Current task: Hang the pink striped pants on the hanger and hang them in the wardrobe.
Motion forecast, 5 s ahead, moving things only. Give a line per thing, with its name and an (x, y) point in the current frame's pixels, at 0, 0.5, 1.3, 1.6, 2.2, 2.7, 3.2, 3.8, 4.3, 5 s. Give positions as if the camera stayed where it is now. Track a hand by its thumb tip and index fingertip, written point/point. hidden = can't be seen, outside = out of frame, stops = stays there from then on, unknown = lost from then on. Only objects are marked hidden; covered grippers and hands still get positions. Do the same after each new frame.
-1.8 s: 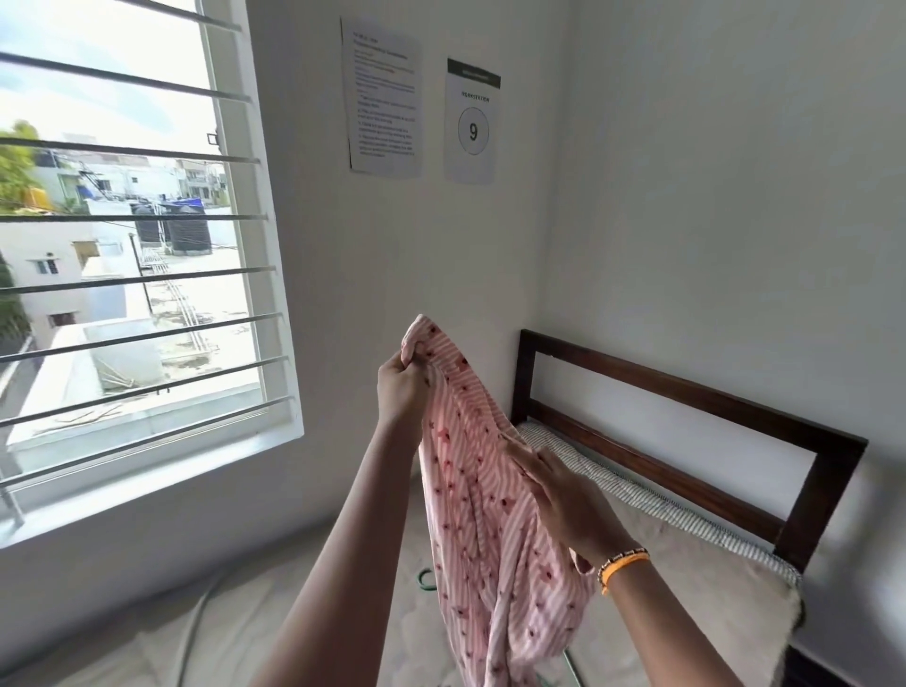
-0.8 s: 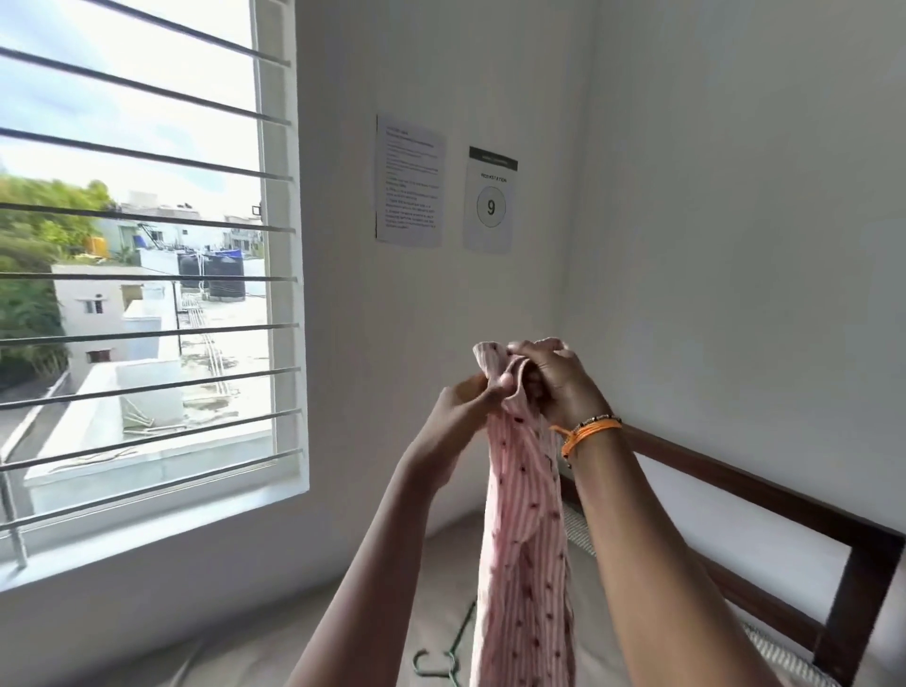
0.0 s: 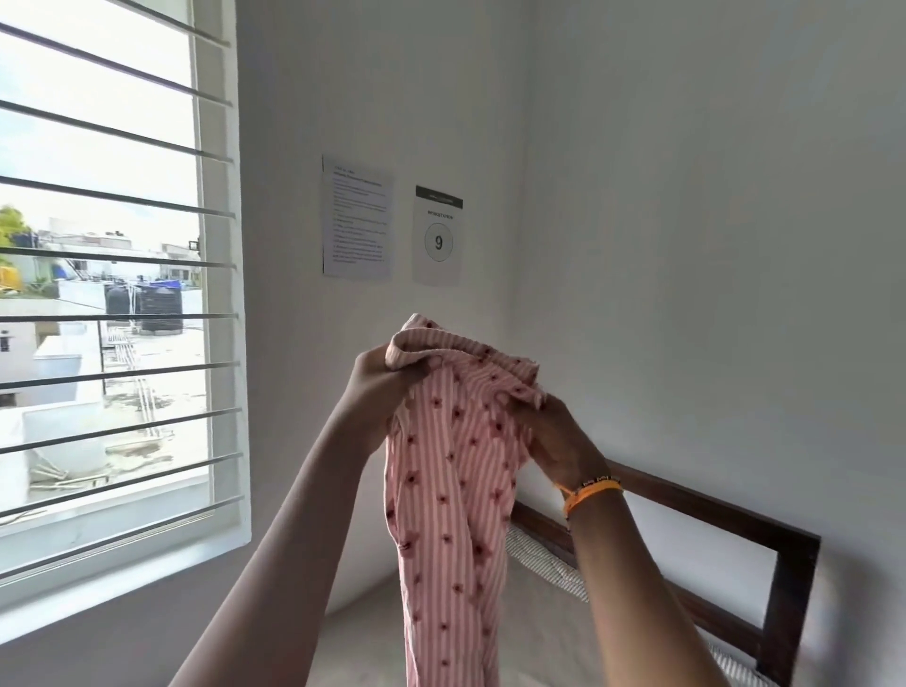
pink striped pants: (453, 496) (466, 499) outside (473, 686) (481, 634) outside (475, 667) (453, 623) outside outside
left hand: (436, 367)/(439, 356) (396, 365)/(394, 386) (415, 620)/(412, 633) (426, 533)/(431, 535) (434, 518)/(435, 523) (430, 582)/(438, 580) (412, 585)/(415, 585) (398, 541)/(407, 541) outside outside
right hand: (490, 409)/(483, 391) (522, 345)/(537, 373) (541, 646)/(536, 649) (551, 548)/(550, 562) (547, 524)/(543, 528) (557, 574)/(552, 576) (543, 576)/(545, 573) (527, 534)/(519, 536) outside outside

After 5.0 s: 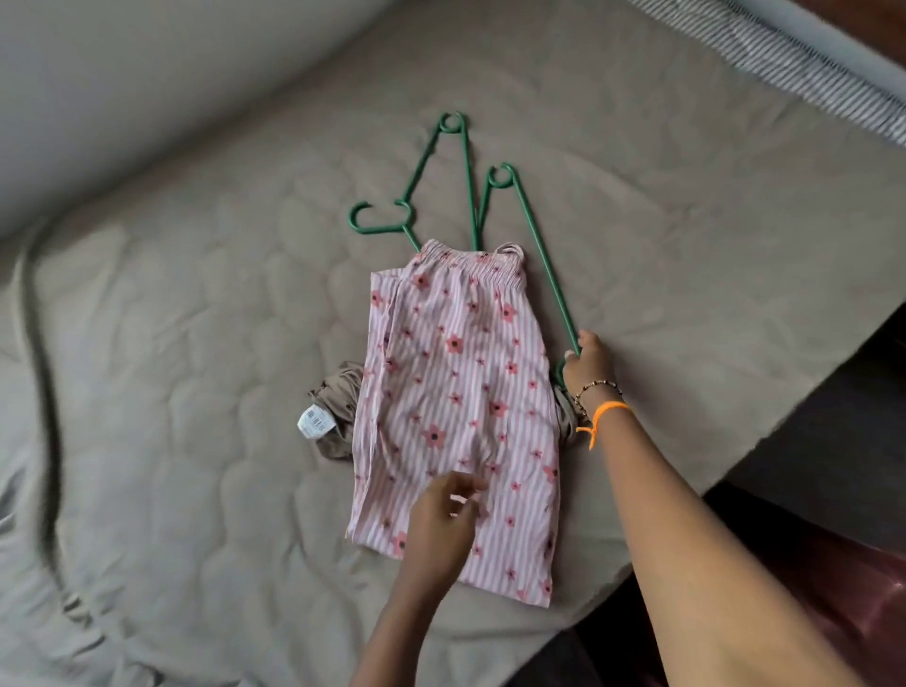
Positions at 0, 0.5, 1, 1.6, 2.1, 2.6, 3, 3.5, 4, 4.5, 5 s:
pink striped pants: (456, 418) (456, 418) (459, 403) (456, 394) (447, 419) (440, 503) (439, 515) (413, 549) (324, 621) (357, 534) hidden
green plastic hanger: (538, 269) (478, 209) (410, 573) (392, 603) (371, 622) (345, 683) (342, 681) outside hidden hidden hidden
left hand: (470, 497)/(485, 489) (488, 392)/(493, 384) (412, 561)/(417, 540) (395, 592)/(399, 558) (403, 562)/(394, 543) outside outside/(377, 678) outside outside outside outside
right hand: (571, 354)/(581, 336) (555, 344)/(548, 320) (512, 643)/(502, 622) (477, 556)/(478, 555) (480, 573)/(486, 595) (470, 614)/(473, 620) (406, 546)/(415, 565) (408, 569)/(410, 555) (496, 382)/(488, 421) unknown

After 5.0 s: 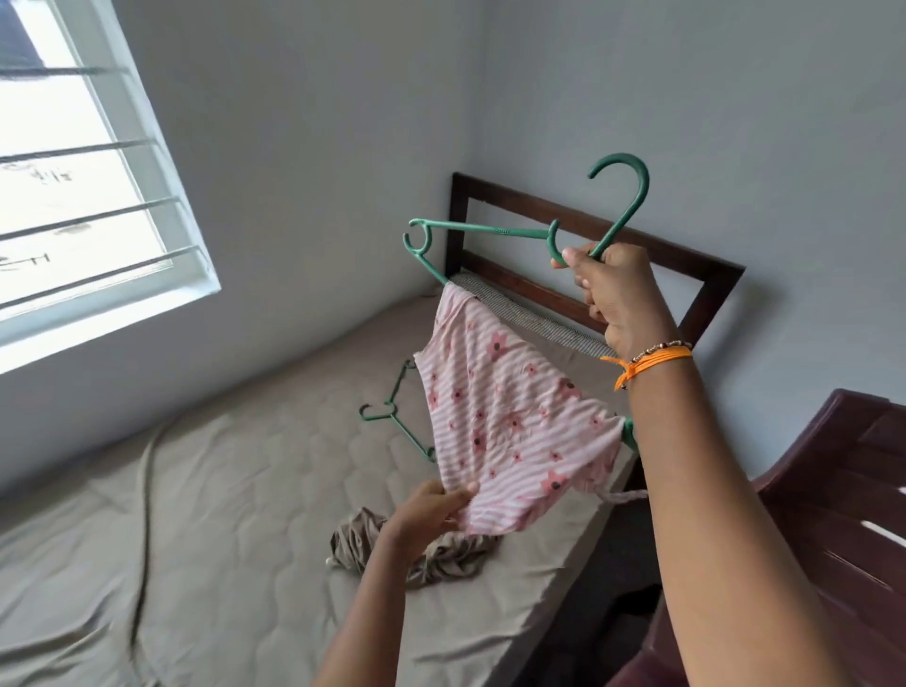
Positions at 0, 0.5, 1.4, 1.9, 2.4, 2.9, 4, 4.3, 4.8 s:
pink striped pants: (510, 418) (555, 435) (617, 426) (579, 421) (624, 394) (628, 430) hidden hidden hidden
green plastic hanger: (545, 283) (581, 287) (631, 279) (631, 282) (639, 283) (706, 390) hidden hidden hidden
left hand: (479, 498)/(482, 501) (490, 328)/(460, 348) (479, 346)/(493, 310) (557, 305)/(533, 313) (628, 378)/(626, 335) (738, 397)/(751, 404) unknown
right hand: (570, 250)/(560, 264) (619, 248)/(603, 266) (670, 243)/(658, 256) (673, 254)/(659, 267) (676, 261)/(661, 263) (739, 409)/(757, 388) unknown

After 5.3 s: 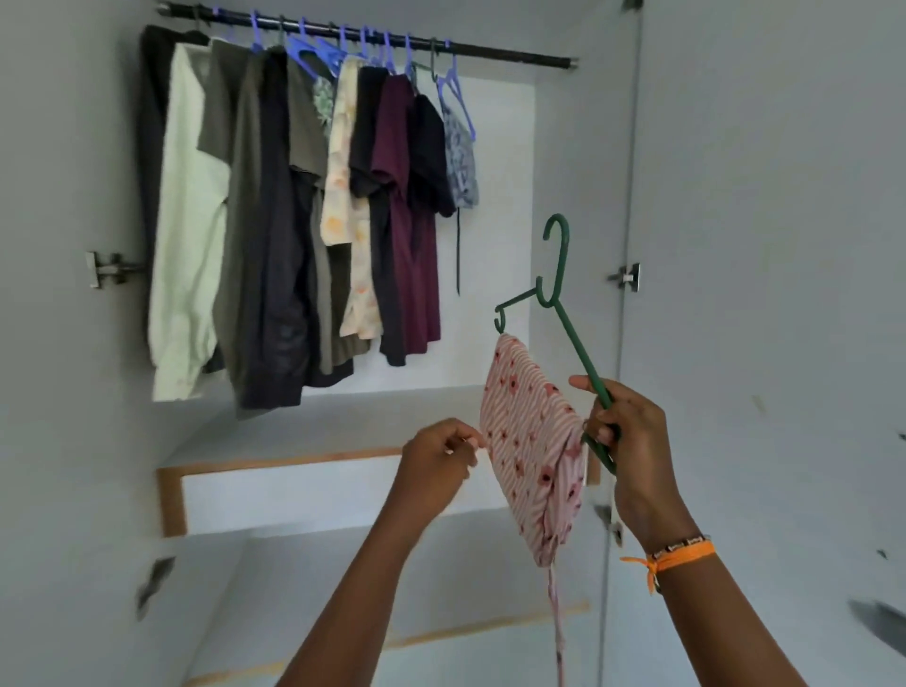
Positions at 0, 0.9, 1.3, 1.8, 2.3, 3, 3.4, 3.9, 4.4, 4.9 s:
pink striped pants: (532, 439) (495, 243) (493, 193) (490, 178) (468, 179) (475, 176) (502, 196) (502, 196) hidden hidden
green plastic hanger: (549, 333) (500, 192) (491, 134) (479, 123) (472, 123) (466, 111) (466, 111) hidden hidden hidden
left hand: (467, 440)/(484, 444) (479, 229)/(485, 231) (483, 182)/(486, 175) (476, 164)/(476, 156) (474, 178)/(471, 163) (456, 196)/(457, 188) (443, 228)/(443, 221) (374, 304)/(374, 298) outside unknown
right hand: (602, 415)/(568, 385) (525, 198)/(513, 197) (508, 117)/(503, 121) (489, 107)/(488, 108) (472, 123)/(467, 122) (473, 183)/(465, 179) (464, 223)/(456, 218) (378, 298)/(368, 291) outside unknown

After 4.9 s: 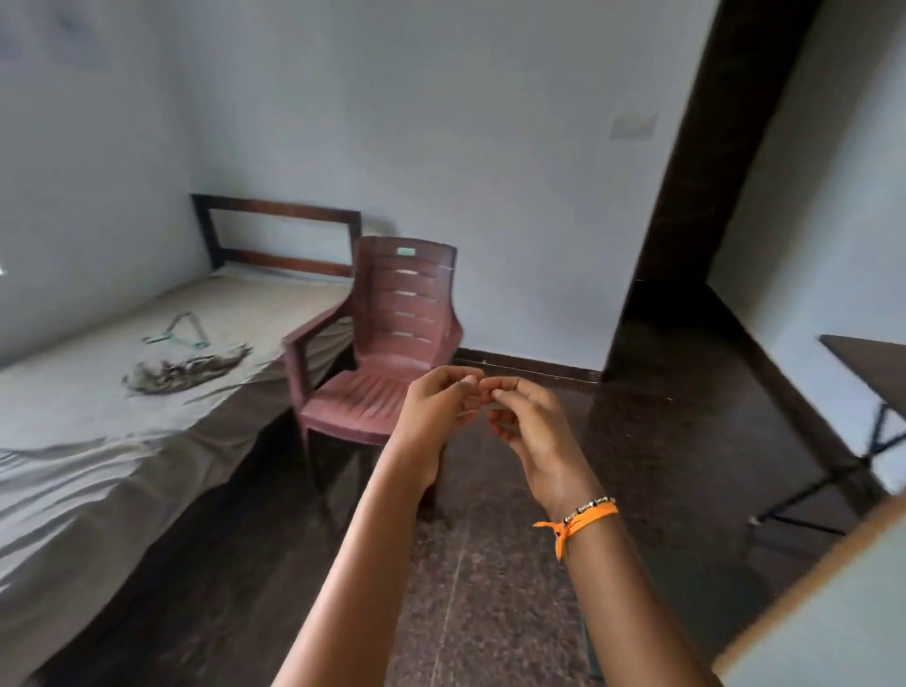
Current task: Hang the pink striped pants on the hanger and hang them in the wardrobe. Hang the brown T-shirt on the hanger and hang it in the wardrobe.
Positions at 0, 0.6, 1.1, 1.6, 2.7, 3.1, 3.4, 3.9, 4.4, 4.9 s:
brown T-shirt: (184, 373) (184, 373) (184, 373) (184, 373) (166, 348) (181, 316) (165, 286) (173, 279) (174, 265) (161, 270)
left hand: (474, 382)/(488, 380) (300, 337)/(308, 332) (199, 321)/(205, 316) (160, 316)/(165, 314) (159, 333)/(162, 323) (153, 314)/(170, 313) (135, 289)/(146, 282) (143, 233)/(140, 221) (152, 248)/(152, 251) (146, 222)/(148, 220)
right hand: (493, 393)/(478, 386) (313, 344)/(299, 339) (214, 316)/(203, 311) (185, 325)/(172, 320) (161, 321)/(164, 322) (165, 287)/(153, 285) (151, 248)/(146, 245) (167, 233)/(175, 223) (162, 195)/(153, 187) (151, 223)/(150, 219)

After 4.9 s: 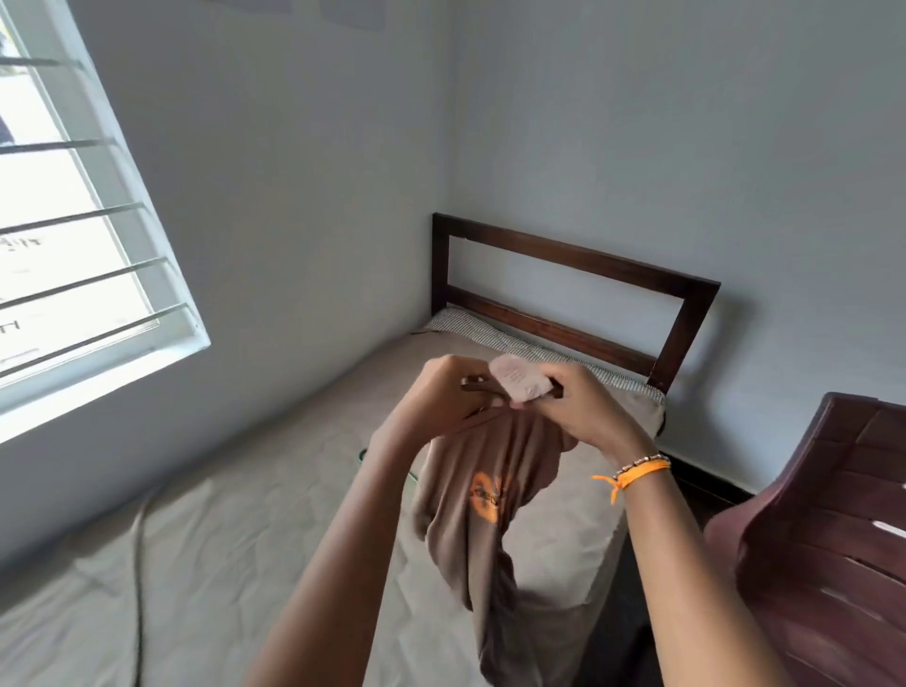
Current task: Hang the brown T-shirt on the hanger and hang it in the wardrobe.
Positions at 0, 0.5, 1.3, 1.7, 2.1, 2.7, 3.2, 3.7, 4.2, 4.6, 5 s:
green plastic hanger: (364, 455) (364, 455) (413, 445) (423, 460) (431, 399) (605, 346) (715, 453) (773, 516) (801, 566) (815, 555) (799, 578)
brown T-shirt: (488, 496) (469, 534) (439, 563) (434, 559) (455, 561) (463, 590) (567, 627) (638, 673) (655, 679) outside (673, 661)
left hand: (495, 398)/(496, 389) (410, 439)/(404, 438) (400, 503)/(406, 497) (406, 491)/(414, 491) (410, 468)/(415, 474) (465, 434)/(481, 444) (681, 493)/(651, 486) (730, 494)/(729, 525) (712, 476)/(741, 572) (745, 486)/(717, 554) (697, 480)/(698, 534)
right hand: (509, 406)/(509, 394) (540, 448)/(520, 458) (423, 496)/(426, 481) (436, 508)/(431, 500) (463, 467)/(458, 461) (503, 447)/(505, 448) (668, 569)/(663, 568) (717, 614)/(701, 574) (783, 555)/(766, 557) (846, 587)/(824, 593) (828, 612)/(811, 610)

